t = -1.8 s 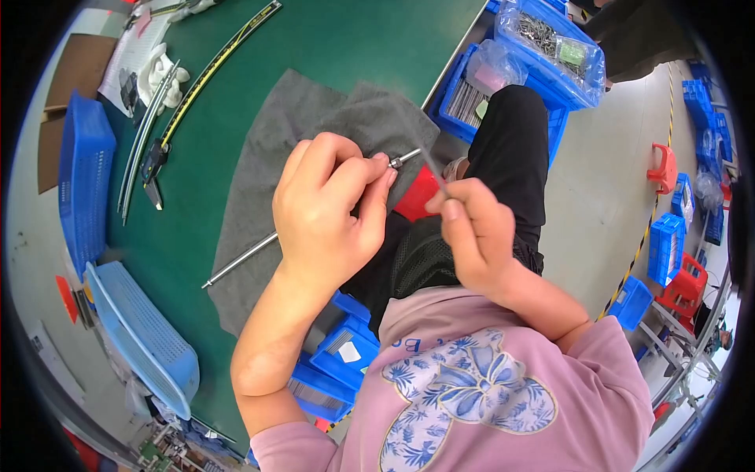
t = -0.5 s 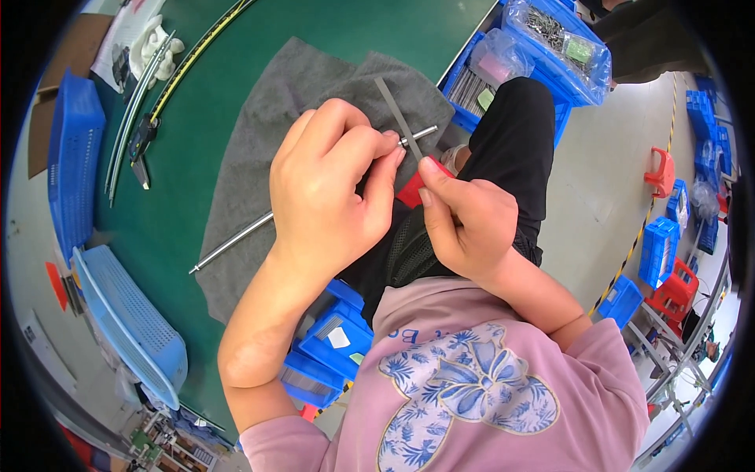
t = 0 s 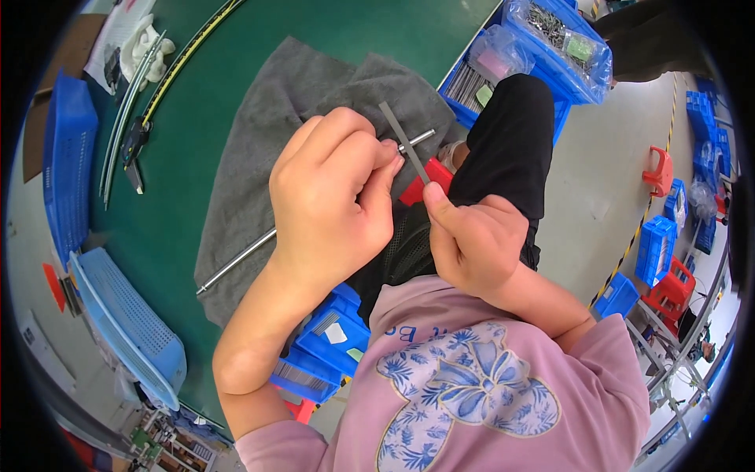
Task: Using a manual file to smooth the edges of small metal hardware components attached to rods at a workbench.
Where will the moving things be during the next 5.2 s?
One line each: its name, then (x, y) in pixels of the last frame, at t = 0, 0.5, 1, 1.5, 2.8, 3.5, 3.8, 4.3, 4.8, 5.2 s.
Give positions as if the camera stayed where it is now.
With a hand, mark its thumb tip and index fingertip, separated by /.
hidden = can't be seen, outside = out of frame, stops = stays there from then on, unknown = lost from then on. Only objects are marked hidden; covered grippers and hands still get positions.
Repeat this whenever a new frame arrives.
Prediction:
steel rod with end fitting: (262, 240) (264, 240) (263, 253) stops
flat metal hand file: (408, 147) (393, 125) (403, 141) (408, 136) (408, 150) (405, 142) (407, 144) (396, 137) (370, 108) (381, 117)
left hand: (387, 159)/(378, 162) (384, 161)/(377, 161) (381, 153)/(375, 155) (379, 154)/(372, 158) (383, 160)/(378, 163) (384, 159)/(379, 161) (382, 160)/(378, 159) (373, 148)/(366, 155) (378, 157)/(373, 159) (379, 161)/(373, 163)
right hand: (438, 206)/(428, 190) (448, 201)/(418, 171) (429, 202)/(415, 184) (446, 199)/(441, 182) (444, 197)/(425, 181) (451, 220)/(428, 186) (444, 199)/(424, 178) (436, 189)/(418, 173) (441, 182)/(403, 144) (430, 181)/(408, 161)

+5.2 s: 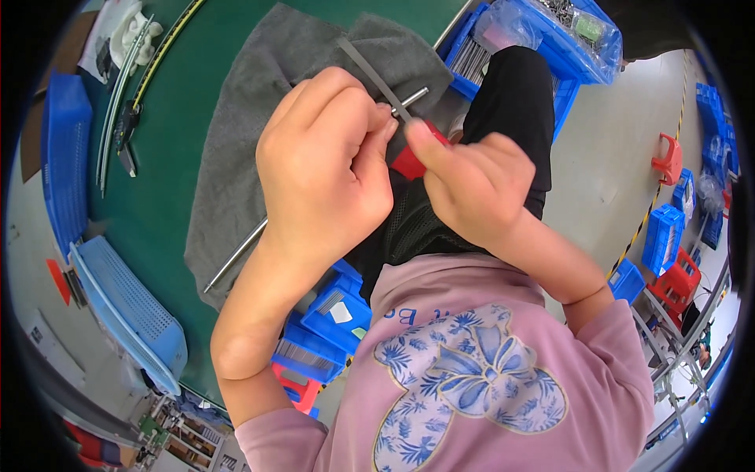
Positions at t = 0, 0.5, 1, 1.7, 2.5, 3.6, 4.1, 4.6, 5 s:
flat metal hand file: (380, 84) (371, 79) (399, 107) (436, 150) (432, 141) (393, 100) (422, 141) (376, 80) (397, 111)
right hand: (434, 152)/(409, 129) (429, 142)/(407, 120) (454, 175)/(427, 143) (472, 183)/(462, 175) (469, 195)/(458, 177) (455, 192)/(424, 138) (476, 206)/(443, 165) (448, 171)/(413, 128) (462, 190)/(429, 150)

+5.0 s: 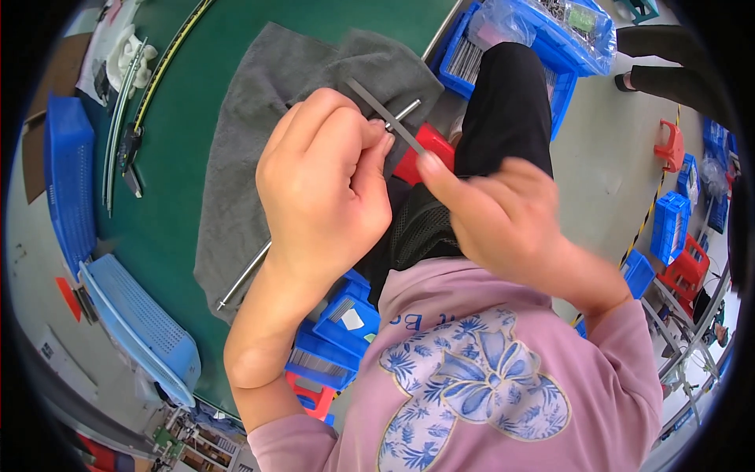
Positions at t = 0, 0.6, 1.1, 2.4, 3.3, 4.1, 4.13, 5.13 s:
flat metal hand file: (392, 122) (487, 172) (455, 162) (451, 157) (438, 154) (415, 144) (415, 143) (393, 116)
right hand: (461, 195)/(426, 159) (514, 219)/(503, 201) (481, 226)/(473, 186) (480, 233)/(460, 191) (475, 231)/(459, 184) (471, 213)/(430, 177) (469, 211)/(432, 175) (457, 194)/(423, 160)

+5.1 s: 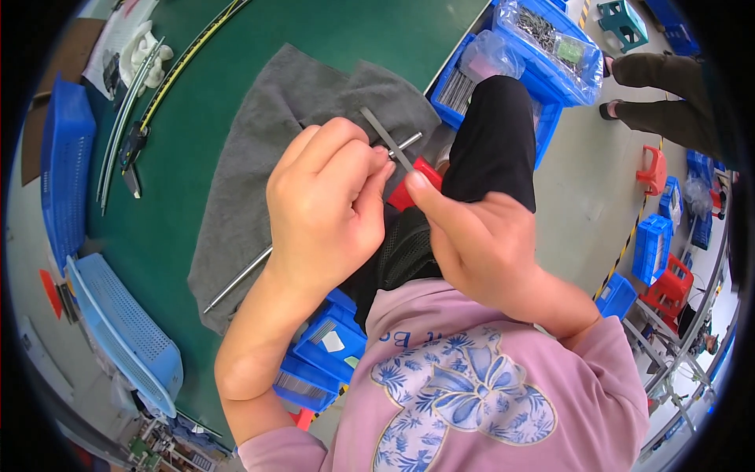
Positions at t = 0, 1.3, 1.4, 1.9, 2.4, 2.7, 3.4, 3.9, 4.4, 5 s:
flat metal hand file: (390, 143) (399, 158) (400, 159) (390, 141) (392, 142) (402, 154) (385, 138) (406, 163) (369, 117) (398, 150)

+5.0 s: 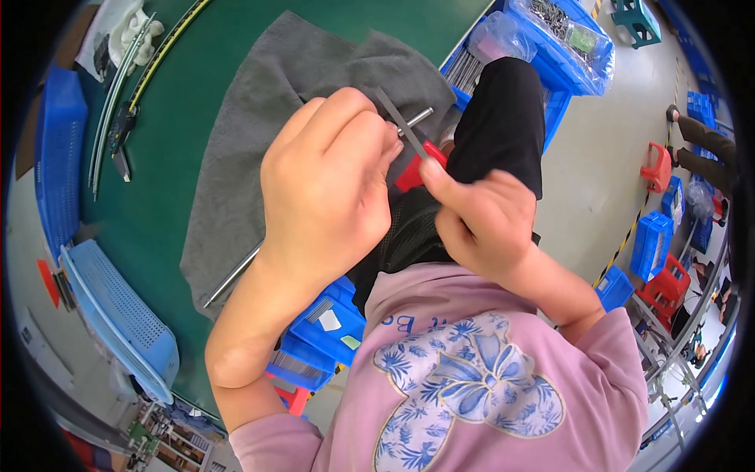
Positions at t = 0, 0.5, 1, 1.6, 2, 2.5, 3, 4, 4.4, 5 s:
steel rod with end fitting: (252, 254) (251, 253) (246, 263) (248, 261) (244, 265) (244, 265) (249, 258) (242, 266) (247, 259) (249, 257)
flat metal hand file: (405, 127) (403, 127) (382, 101) (386, 110) (385, 103) (389, 111) (414, 147) (426, 160) (420, 159) (389, 120)
left hand: (380, 150)/(381, 149) (377, 149)/(375, 146) (377, 138)/(374, 142) (379, 146)/(375, 146) (376, 145)/(369, 142) (382, 145)/(374, 145) (377, 149)/(372, 144) (376, 147)/(368, 147) (373, 139)/(367, 140) unknown
right hand: (448, 200)/(420, 166) (441, 190)/(419, 164) (435, 173)/(404, 145) (459, 194)/(416, 151) (426, 174)/(402, 151) (433, 181)/(409, 153) (476, 220)/(435, 178) (467, 222)/(454, 190) (478, 229)/(444, 191) (451, 218)/(414, 161)

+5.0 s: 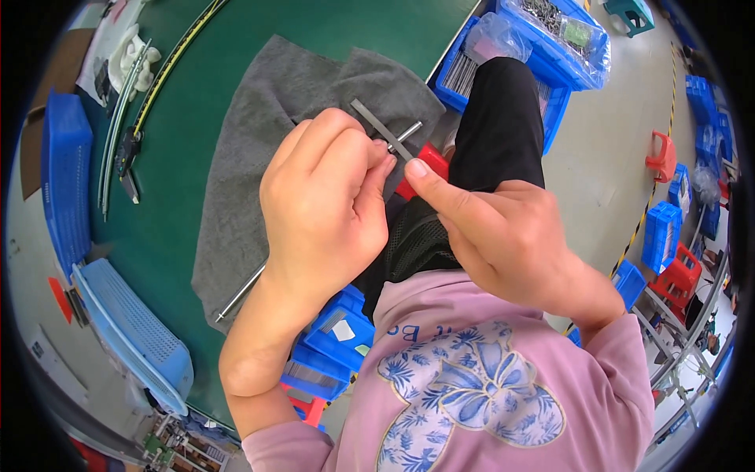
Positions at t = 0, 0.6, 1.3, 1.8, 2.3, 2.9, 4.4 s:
flat metal hand file: (385, 133) (419, 172) (405, 157) (372, 113) (402, 151) (411, 160) (403, 162)
right hand: (453, 226)/(411, 172) (475, 238)/(438, 204) (460, 219)/(429, 190) (428, 195)/(404, 165) (452, 212)/(416, 179) (478, 231)/(438, 193) (442, 201)/(416, 175)

